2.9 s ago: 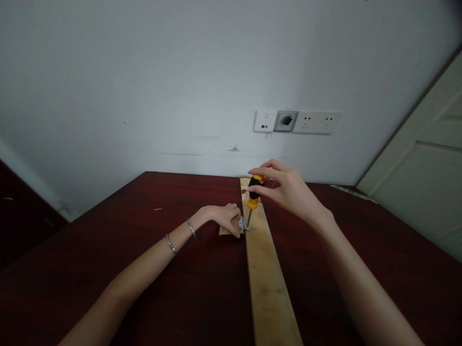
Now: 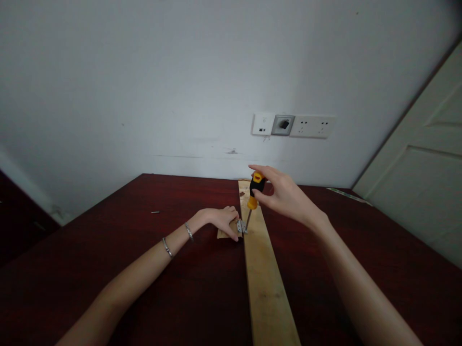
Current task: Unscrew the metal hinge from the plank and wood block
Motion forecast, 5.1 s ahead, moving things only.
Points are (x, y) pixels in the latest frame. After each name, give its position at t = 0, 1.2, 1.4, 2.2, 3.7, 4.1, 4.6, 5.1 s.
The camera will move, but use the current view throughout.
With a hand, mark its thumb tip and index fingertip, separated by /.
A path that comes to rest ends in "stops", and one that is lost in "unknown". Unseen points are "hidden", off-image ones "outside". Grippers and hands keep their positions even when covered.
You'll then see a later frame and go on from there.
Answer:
yellow and black screwdriver: (253, 198) (255, 198) (254, 199) (255, 198) (252, 199) (254, 198) (269, 187) (277, 187)
left hand: (237, 243)/(236, 224) (238, 244)/(237, 223) (238, 243)/(238, 223) (237, 243)/(237, 223) (238, 243)/(238, 223) (237, 243)/(236, 224) (237, 241)/(242, 217) (245, 233)/(247, 231)
right hand: (255, 190)/(247, 168) (253, 189)/(245, 171) (250, 190)/(244, 173) (255, 189)/(247, 169) (250, 191)/(246, 173) (257, 190)/(250, 167) (274, 179)/(269, 154) (280, 177)/(275, 152)

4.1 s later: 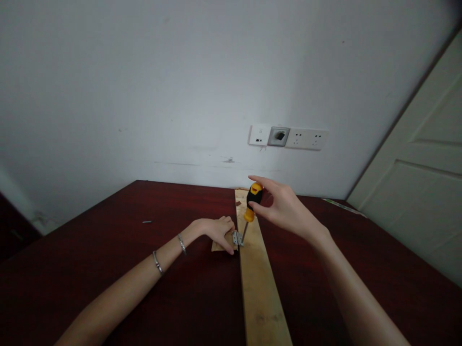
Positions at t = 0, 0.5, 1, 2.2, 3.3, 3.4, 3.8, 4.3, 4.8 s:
yellow and black screwdriver: (250, 210) (266, 199) (273, 199) (274, 201) (275, 202) (274, 204) (274, 203) (273, 204) (257, 199)
small metal screw: (242, 243) (242, 243) (240, 242) (241, 243) (138, 223) (137, 226) (131, 234) stops
left hand: (232, 258)/(232, 236) (233, 255)/(238, 229) (241, 246)/(243, 244) (242, 244)/(242, 244) (141, 220)/(142, 221) unknown
right hand: (253, 202)/(247, 177) (271, 190)/(266, 165) (277, 188)/(271, 164) (277, 190)/(271, 167) (276, 191)/(274, 167) (275, 192)/(274, 169) (274, 191)/(272, 171) (273, 193)/(271, 172) (258, 190)/(258, 167)

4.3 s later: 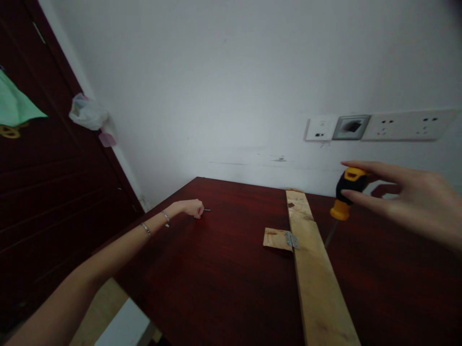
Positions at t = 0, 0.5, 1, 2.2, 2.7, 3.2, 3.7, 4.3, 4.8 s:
yellow and black screwdriver: (343, 205) (321, 197) (316, 192) (304, 194) (301, 195) (298, 197) (298, 197) (300, 196) (302, 195)
left hand: (197, 217)/(198, 219) (245, 223)/(251, 212) (278, 255)/(284, 231) stops
right hand: (344, 192)/(341, 168) (323, 187)/(323, 163) (317, 184)/(321, 159) (304, 185)/(311, 165) (299, 188)/(305, 168) (297, 190)/(302, 169) (297, 189)/(300, 169) (299, 188)/(303, 166) (303, 187)/(304, 166)

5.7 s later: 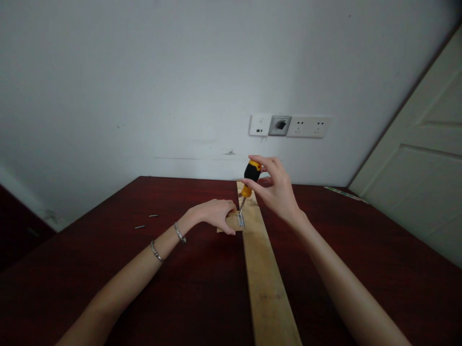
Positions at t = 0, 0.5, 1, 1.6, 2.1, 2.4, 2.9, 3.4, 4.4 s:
left hand: (234, 236)/(234, 216) (234, 237)/(234, 216) (236, 238)/(237, 217) (236, 241)/(238, 221) (236, 239)/(238, 220) (236, 236)/(237, 216) (238, 236)/(240, 217) stops
right hand: (248, 180)/(249, 158) (250, 178)/(252, 155) (250, 181)/(249, 154) (244, 184)/(243, 163) (246, 181)/(245, 163) (253, 177)/(249, 155) (249, 180)/(250, 154) (249, 183)/(249, 157) (256, 176)/(259, 153)

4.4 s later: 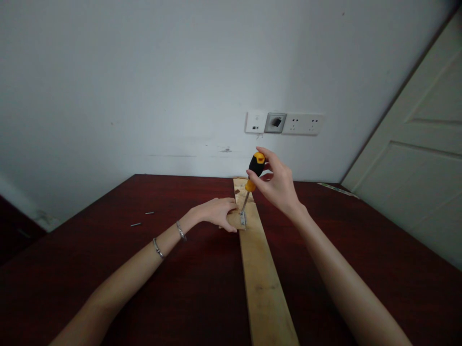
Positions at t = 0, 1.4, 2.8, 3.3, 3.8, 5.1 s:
yellow and black screwdriver: (252, 181) (262, 174) (261, 176) (270, 169) (266, 171) (264, 181)
small metal screw: (242, 212) (239, 215) (240, 214) (185, 199) (135, 213) (128, 223)
left hand: (236, 233)/(239, 213) (232, 239)/(241, 214) (241, 216)/(239, 216) (189, 197)/(188, 201) (138, 213)/(133, 220) (228, 245)/(231, 203)
right hand: (251, 173)/(255, 149) (263, 166)/(272, 140) (264, 165)/(274, 139) (271, 160)/(286, 132) (263, 166)/(279, 134) (262, 172)/(273, 138)

